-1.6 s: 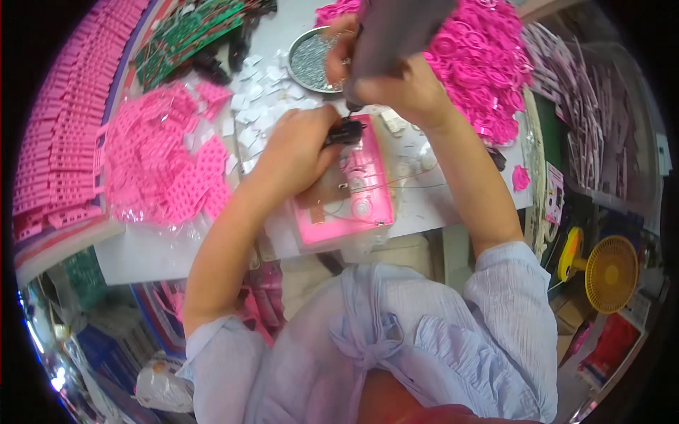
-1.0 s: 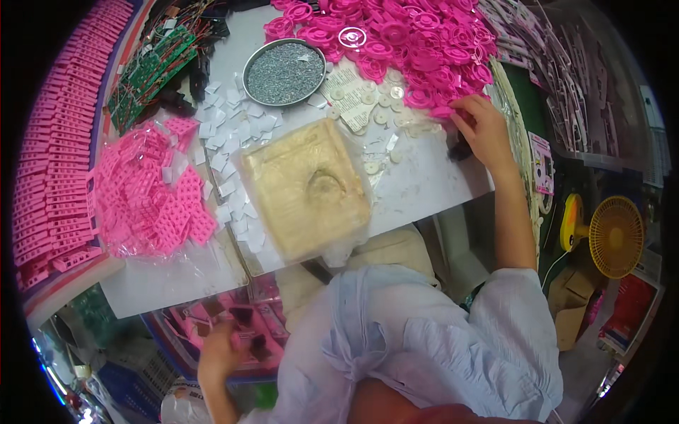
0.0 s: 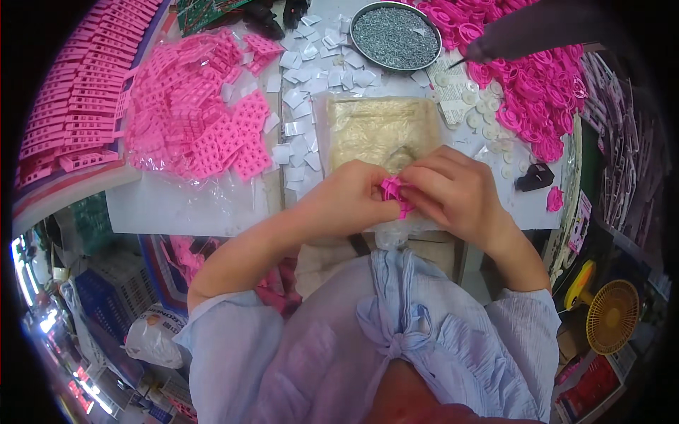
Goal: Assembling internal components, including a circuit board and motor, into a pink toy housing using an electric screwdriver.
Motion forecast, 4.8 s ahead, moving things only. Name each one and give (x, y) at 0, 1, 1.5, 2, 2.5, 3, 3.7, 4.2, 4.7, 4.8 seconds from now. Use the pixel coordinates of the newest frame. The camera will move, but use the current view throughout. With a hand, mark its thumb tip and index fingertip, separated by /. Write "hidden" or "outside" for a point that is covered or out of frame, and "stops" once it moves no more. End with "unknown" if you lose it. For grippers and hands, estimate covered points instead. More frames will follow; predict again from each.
magenta plastic knob: (395, 195) (401, 170) stops
pink toy housing panel: hidden hidden (99, 83) (265, 114) (408, 118) (388, 122) (397, 124) (392, 128) (375, 124) (370, 119)
Hello Kitty printed card: hidden hidden hidden (640, 164) (571, 155) (372, 120) (362, 141) (379, 149) (367, 137) (364, 135)
left hand: (393, 209)/(391, 203) (150, 54)/(141, 60) (73, 107)/(63, 104) (215, 150)/(177, 85) (372, 136)/(359, 77) (352, 130)/(329, 85) (366, 164)/(305, 98) (365, 155)/(305, 98) (305, 98)/(289, 68) (299, 100)/(284, 69)
right hand: (410, 193)/(410, 178) (481, 161)/(481, 146) (574, 169)/(577, 163) (653, 179)/(653, 178) (628, 151)/(617, 136) (440, 136)/(417, 98) (431, 162)/(414, 118) (429, 166)/(402, 122) (435, 207)/(426, 138) (433, 202)/(431, 133)

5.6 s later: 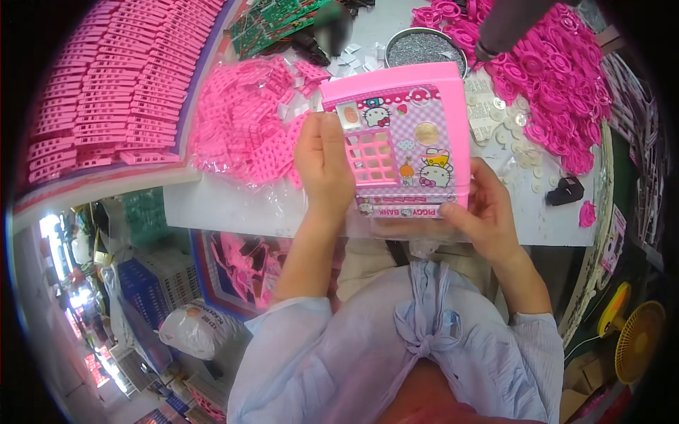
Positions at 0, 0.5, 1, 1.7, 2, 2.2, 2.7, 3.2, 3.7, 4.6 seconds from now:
grey electric screwdriver: (516, 21) (516, 21) (516, 21) (516, 21) hidden hidden hidden hidden hidden (573, 182)
pink toy housing panel: (397, 141) (410, 131) (441, 146) (417, 170) stops
Hello Kitty printed card: (395, 153) (407, 142) (411, 141) stops
small white plastic gear: hidden hidden hidden hidden hidden (503, 123) (484, 141) (462, 161) (438, 182) (438, 182)
left hand: (328, 116)/(345, 126) (344, 145)/(366, 154) (375, 161)/(384, 139) (408, 239)/(425, 198) (409, 233)/(423, 197) (411, 231)/(423, 197) (415, 232)/(425, 198) (410, 220)/(423, 193) (442, 61)/(434, 60) (438, 199)/(437, 190)
right hand: (444, 208)/(445, 163) (451, 201)/(453, 158) (476, 147)/(468, 121) (490, 171)/(489, 147) (504, 141)/(502, 131) (509, 134)/(508, 126) (444, 175)/(443, 163) (445, 175)/(445, 163) unknown

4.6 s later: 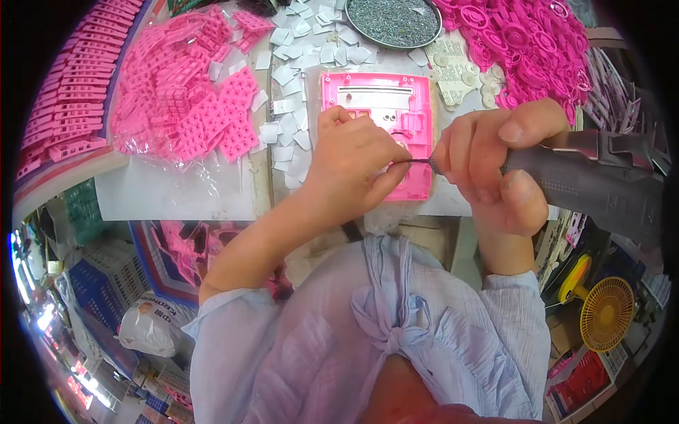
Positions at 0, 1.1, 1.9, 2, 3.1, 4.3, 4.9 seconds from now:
grey electric screwdriver: (581, 175) (596, 85) hidden hidden (598, 33) stops
pink button keypad: hidden (241, 86) (380, 217) (377, 207) hidden (353, 136) (353, 136)
brown and green circuit board with wires: hidden hidden hidden hidden outside (295, 63) (294, 101)
small white paper tab: hidden hidden hidden hidden hidden (394, 17) (446, 71)
left hand: (402, 170)/(402, 159) (240, 93)/(229, 84) (325, 188)/(340, 170) (312, 181)/(326, 163) outside (260, 71)/(259, 49) (279, 121)/(299, 98)
right hand: (513, 182)/(509, 113) (541, 79)/(518, 24) (392, 212)/(374, 191) (390, 205)/(376, 184) (354, 216)/(338, 134) (342, 34)/(336, 45) (416, 61)/(377, 63)

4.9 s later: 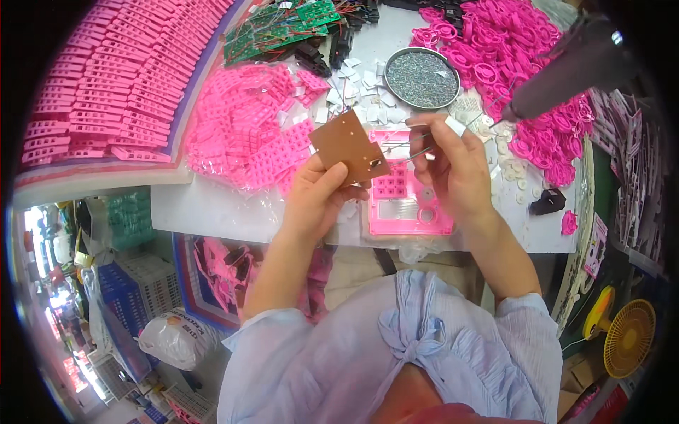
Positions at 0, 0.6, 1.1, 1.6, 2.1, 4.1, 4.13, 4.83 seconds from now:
grey electric screwdriver: (570, 71) (570, 71) (570, 71) (570, 71) (570, 71) (583, 172) (580, 170) (498, 127)
brown and green circuit board with wires: (349, 149) (342, 166) (442, 265) (398, 180) (392, 174) stops
left hand: (337, 164)/(351, 148) (332, 179)/(339, 158) (407, 266)/(419, 255) (377, 268)/(379, 229) (398, 232)/(392, 197) (421, 198)/(424, 191) (421, 196)/(423, 190) (401, 205)/(390, 197)
right hand: (434, 121)/(407, 123) (484, 176)/(469, 152) (444, 280)/(424, 215) (399, 173)/(392, 153) (401, 182)/(398, 148) (528, 182)/(515, 122) (525, 179)/(512, 120) (414, 143)/(420, 126)

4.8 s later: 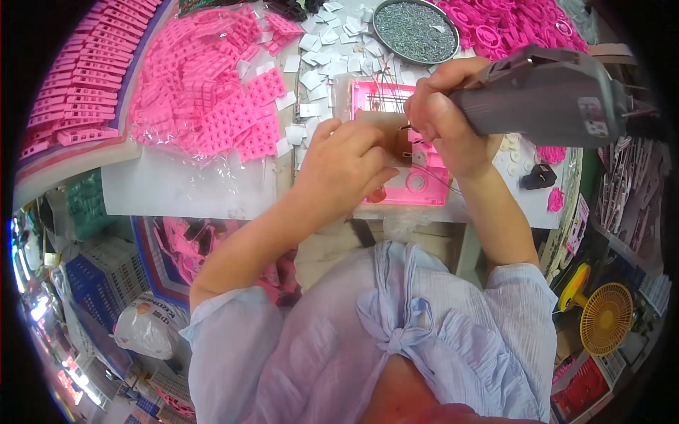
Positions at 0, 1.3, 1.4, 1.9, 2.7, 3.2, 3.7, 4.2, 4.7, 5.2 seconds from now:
grey electric screwdriver: (530, 101) (570, 133) (568, 132) (523, 150) (543, 134) (478, 67) (576, 44) stops
left hand: (386, 171)/(375, 162) (411, 28)/(411, 27) (411, 24)/(412, 25) (376, 115)/(373, 108) (373, 160)/(361, 146) (387, 204)/(373, 196) (367, 162)/(365, 164) (379, 181)/(380, 170) (382, 168)/(384, 157) (387, 174)/(387, 164)
right hand: (419, 101)/(430, 81) (518, 124)/(499, 80) (520, 129)/(498, 83) (402, 161)/(416, 127) (411, 138)/(413, 87) (358, 96)/(361, 75) (397, 152)/(398, 84) (392, 167)/(378, 144) (399, 160)/(399, 156) (402, 166)/(402, 163)

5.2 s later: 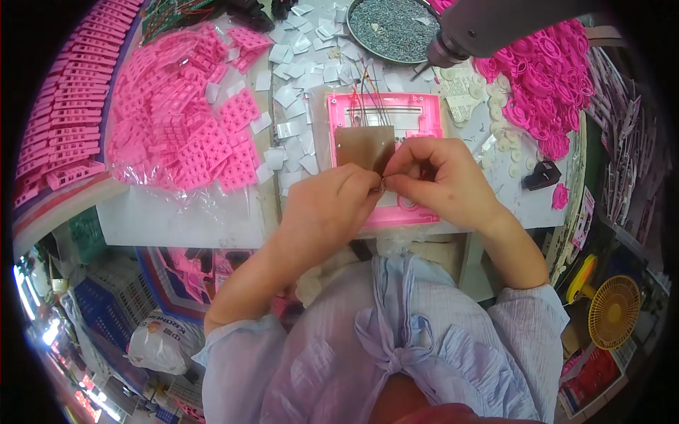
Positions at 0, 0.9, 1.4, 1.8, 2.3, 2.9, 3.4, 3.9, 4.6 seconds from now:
left hand: (376, 193)/(375, 183) (361, 200)/(365, 193) (371, 194)/(373, 190) (366, 199)/(367, 191) (364, 202)/(365, 196) (370, 197)/(373, 191) (365, 186)/(367, 170) (356, 189)/(362, 170) (324, 234)/(319, 215)
right hand: (391, 184)/(391, 180) (392, 185)/(394, 184) (388, 190)/(390, 190) (390, 187)/(390, 183) (390, 188)/(388, 183) (390, 199)/(388, 183) (381, 208)/(382, 200) (383, 214)/(376, 202) (379, 213)/(372, 199)

